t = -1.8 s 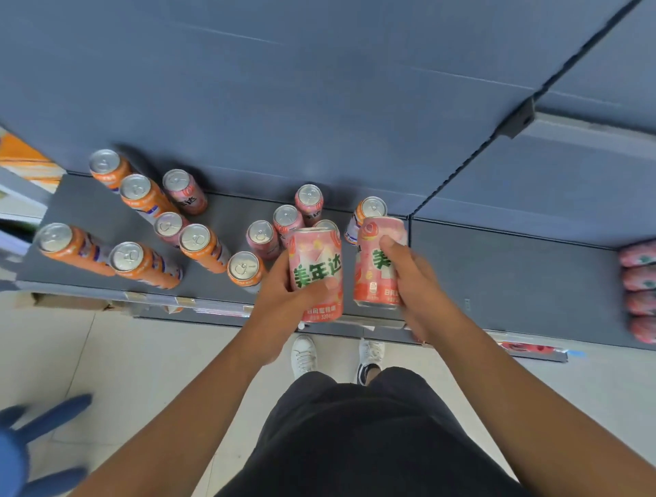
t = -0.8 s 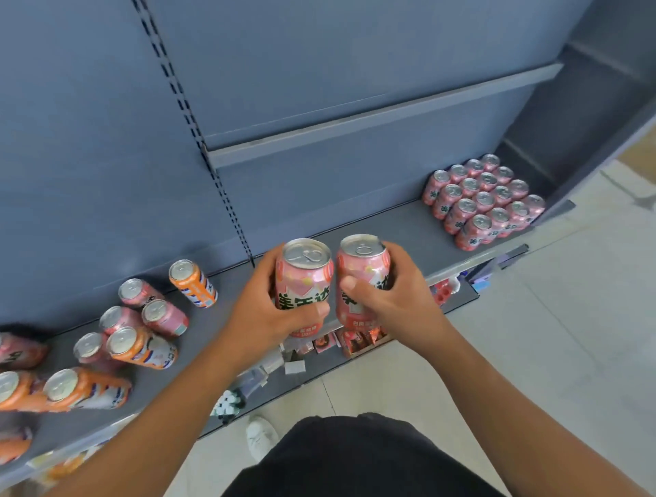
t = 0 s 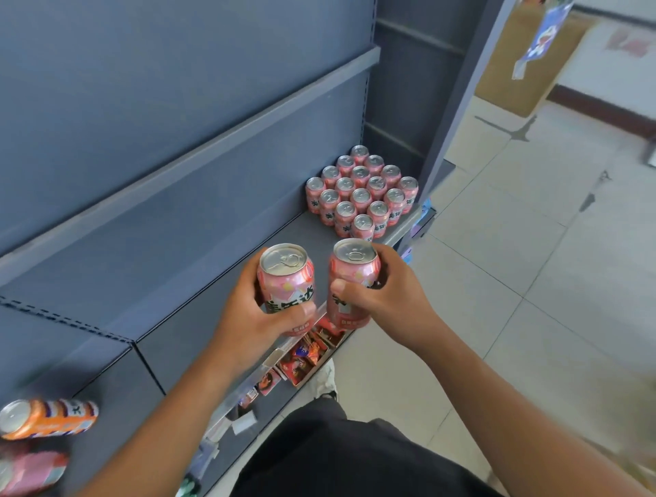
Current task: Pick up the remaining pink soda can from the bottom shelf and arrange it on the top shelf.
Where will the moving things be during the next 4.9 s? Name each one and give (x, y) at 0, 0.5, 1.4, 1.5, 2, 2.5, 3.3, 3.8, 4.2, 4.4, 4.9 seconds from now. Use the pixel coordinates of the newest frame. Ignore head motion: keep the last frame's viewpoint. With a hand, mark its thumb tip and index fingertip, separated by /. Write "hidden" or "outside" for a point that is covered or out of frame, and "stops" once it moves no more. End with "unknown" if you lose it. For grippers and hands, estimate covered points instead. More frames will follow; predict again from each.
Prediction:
pink soda can: (286, 287) (291, 221) (286, 224) (285, 225) (283, 231) (283, 230) (286, 226) (288, 224) (288, 224) (288, 224) hidden
pink soda can: (353, 282) (337, 206) (310, 198) (308, 200) (301, 212) (301, 213) (303, 212) (304, 211) (304, 211) hidden hidden
left hand: (315, 310)/(292, 254) (303, 203)/(288, 176) (305, 201)/(284, 190) (302, 202)/(282, 193) (297, 213)/(277, 205) (299, 211)/(277, 204) (267, 232)/(243, 223) (197, 413)/(155, 417) outside outside outside
right hand: (334, 285)/(352, 250) (315, 188)/(327, 166) (305, 189)/(301, 175) (302, 190)/(299, 178) (301, 205)/(301, 189) (306, 205)/(304, 189) (278, 204)/(266, 197) (207, 354)/(180, 346) outside outside outside

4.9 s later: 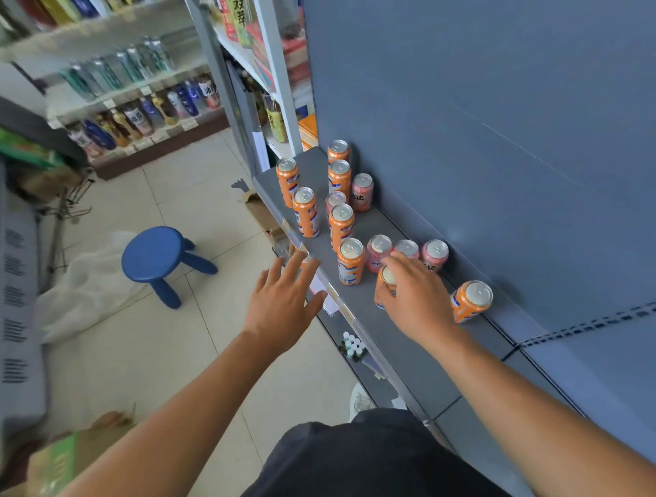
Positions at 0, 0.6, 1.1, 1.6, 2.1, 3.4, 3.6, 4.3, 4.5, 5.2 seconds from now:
pink soda can: (336, 204) (336, 204) (336, 204) (338, 210) (358, 206) (385, 206) (388, 208) (401, 212) (402, 215) (417, 199)
pink soda can: (362, 192) (362, 192) (362, 192) (362, 192) (362, 192) (363, 184) (365, 188) (384, 208) (384, 207) (391, 179)
left hand: (322, 292)/(313, 264) (319, 190)/(320, 179) (324, 183)/(326, 183) (326, 183)/(328, 180) (335, 185)/(338, 183) (366, 187)/(354, 170) (371, 188)/(357, 176) (381, 210)/(380, 193) (387, 208)/(381, 195) (383, 134)/(400, 154)
right hand: (385, 286)/(386, 271) (380, 208)/(385, 196) (358, 198)/(366, 189) (331, 213)/(340, 200) (350, 206)/(361, 202) (375, 198)/(392, 191) (377, 200)/(395, 193) (391, 206)/(409, 196) (393, 208)/(410, 198) (413, 183)/(425, 179)

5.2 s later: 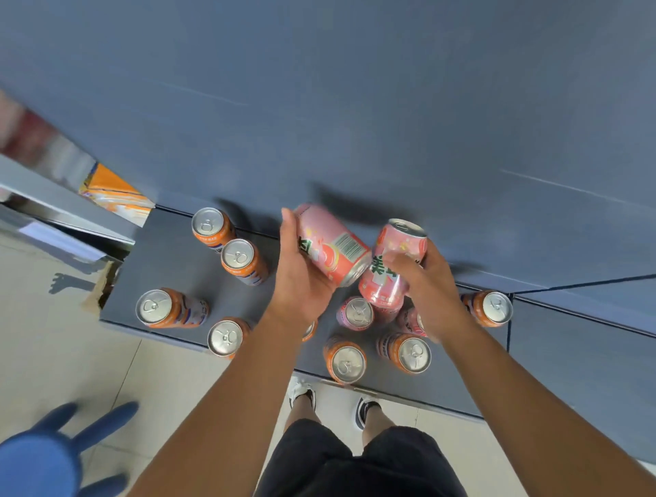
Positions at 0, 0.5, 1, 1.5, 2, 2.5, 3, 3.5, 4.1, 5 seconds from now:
pink soda can: (394, 264) (429, 305) outside outside outside outside outside outside outside outside
pink soda can: (332, 245) (337, 275) (526, 409) outside outside outside outside outside outside outside
left hand: (294, 208)/(328, 213) (367, 280)/(356, 259) outside/(612, 419) outside outside outside outside outside outside outside
right hand: (385, 255)/(393, 238) (422, 275)/(433, 263) outside outside outside outside outside outside outside outside

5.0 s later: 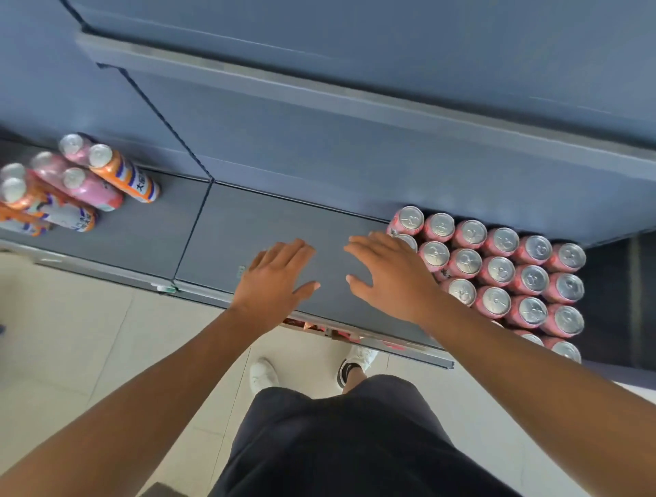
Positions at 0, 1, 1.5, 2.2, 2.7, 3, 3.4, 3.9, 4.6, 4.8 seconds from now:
pink soda can: (16, 175) (16, 175) (16, 175) (16, 175) (21, 180) (21, 180) (4, 155) outside outside outside
pink soda can: (92, 189) (92, 189) (92, 189) (92, 189) (93, 189) (94, 190) (83, 194) (24, 166) outside outside
left hand: (314, 284)/(308, 252) outside outside outside/(7, 164) outside/(42, 178) (8, 194)/(41, 177) outside/(17, 156) outside outside outside
right hand: (351, 279)/(352, 251) (17, 300)/(21, 270) (10, 212)/(20, 191) (47, 193)/(68, 173) (59, 198)/(92, 177) (65, 198)/(83, 176) (51, 203)/(71, 180) outside/(19, 147) outside outside

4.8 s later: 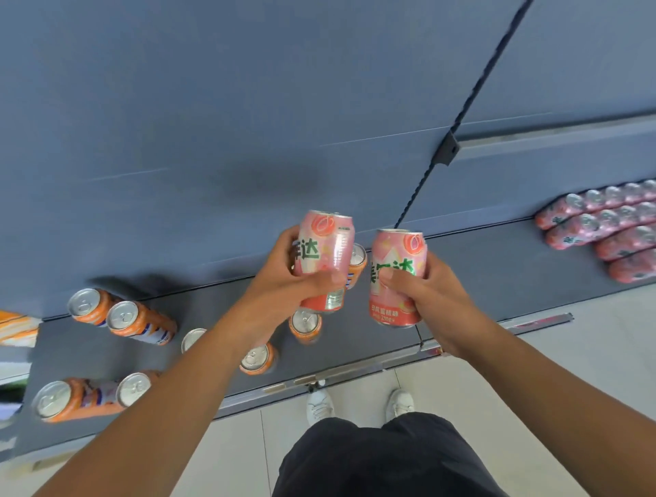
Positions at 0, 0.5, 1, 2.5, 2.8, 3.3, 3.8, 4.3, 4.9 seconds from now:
pink soda can: (323, 261) (486, 294) outside (642, 233) (612, 244) (588, 251) stops
pink soda can: (398, 277) (548, 308) outside outside outside (618, 245) (621, 244) (627, 246) (627, 246)
left hand: (341, 284)/(325, 238) (518, 314)/(493, 273) outside outside/(649, 219) (637, 251)/(619, 230) (611, 257)/(591, 237) (620, 257)/(590, 237) (646, 255)/(636, 230) (634, 305)/(613, 284)
right hand: (381, 274)/(386, 258) (532, 313)/(547, 281) outside outside outside/(651, 219) (625, 260)/(619, 231) (630, 260)/(621, 231) outside/(654, 224) outside/(625, 256)

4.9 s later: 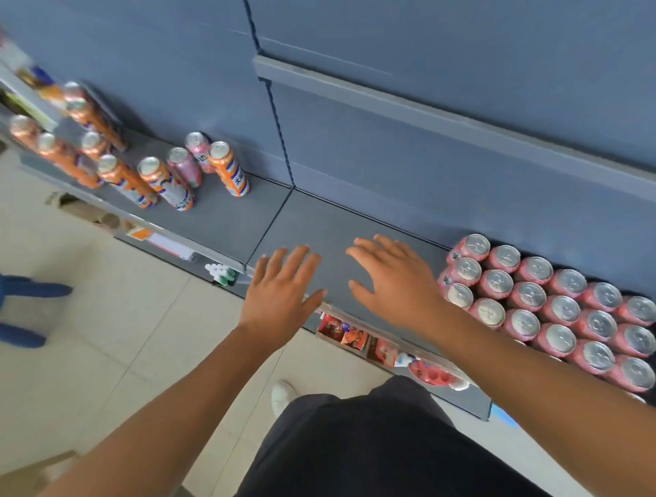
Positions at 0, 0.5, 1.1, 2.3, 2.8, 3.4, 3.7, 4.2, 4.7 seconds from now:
pink soda can: (186, 166) (186, 166) (186, 166) (186, 171) (176, 166) (121, 120) (109, 111) (90, 83) (115, 96)
pink soda can: (200, 150) (200, 150) (200, 150) (200, 150) (200, 150) (184, 144) (156, 123) (119, 102) (140, 123)
left hand: (321, 291)/(314, 259) (126, 298)/(109, 267) (67, 212)/(56, 192) (159, 170)/(174, 157) (154, 166)/(171, 153) (108, 101)/(118, 98) (84, 98)/(106, 91) (41, 64)/(83, 62) (58, 80)/(107, 70)
right hand: (352, 277)/(350, 246) (152, 269)/(155, 237) (130, 192)/(132, 175) (171, 146)/(189, 138) (181, 151)/(199, 144) (163, 137)/(180, 133) (133, 107)/(153, 102) (80, 78)/(111, 76) (108, 81)/(139, 90)

